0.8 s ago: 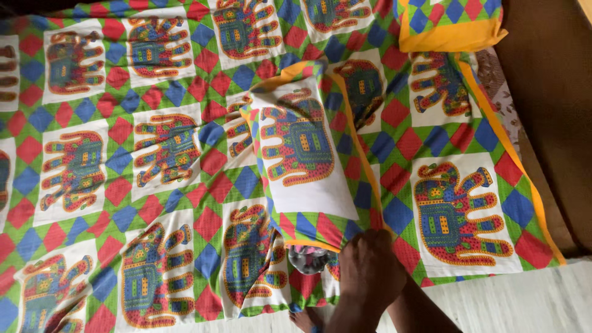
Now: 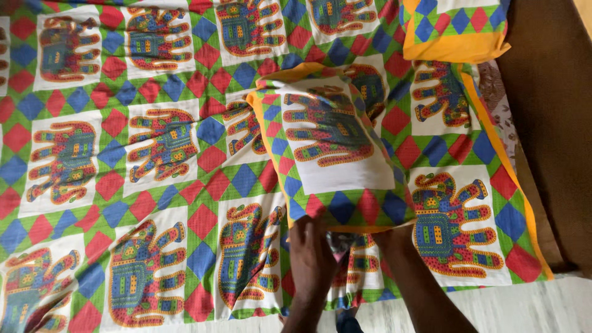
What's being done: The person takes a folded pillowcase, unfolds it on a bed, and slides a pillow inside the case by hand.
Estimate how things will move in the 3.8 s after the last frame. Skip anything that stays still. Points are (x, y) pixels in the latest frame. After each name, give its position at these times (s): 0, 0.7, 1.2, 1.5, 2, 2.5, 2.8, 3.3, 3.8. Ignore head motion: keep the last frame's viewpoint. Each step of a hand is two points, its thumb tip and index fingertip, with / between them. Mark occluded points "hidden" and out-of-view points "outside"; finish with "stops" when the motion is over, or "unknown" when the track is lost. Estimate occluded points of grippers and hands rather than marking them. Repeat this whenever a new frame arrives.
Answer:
elephant-print pillowcase: (330, 148) (326, 158) (326, 159) (322, 159) (356, 152) (510, 135) (519, 150) (503, 153) (502, 151)
dark floral pillow: (340, 241) (325, 260) (339, 254) (348, 250) (374, 256) (519, 256) (510, 265) (480, 256) (471, 251)
left hand: (323, 238)/(320, 220) (300, 246)/(300, 242) (295, 266)/(303, 254) (285, 184)/(268, 181) (331, 158)/(308, 146) (470, 136)/(427, 112) (477, 147)/(440, 129) (437, 168)/(438, 149) (298, 176)/(300, 166)
right hand: (380, 189)/(392, 168) (369, 240)/(348, 249) (344, 232)/(333, 232) (408, 169)/(406, 170) (385, 158)/(389, 139) (552, 144)/(548, 121) (558, 162)/(552, 155) (552, 174)/(560, 164) (489, 179)/(491, 163)

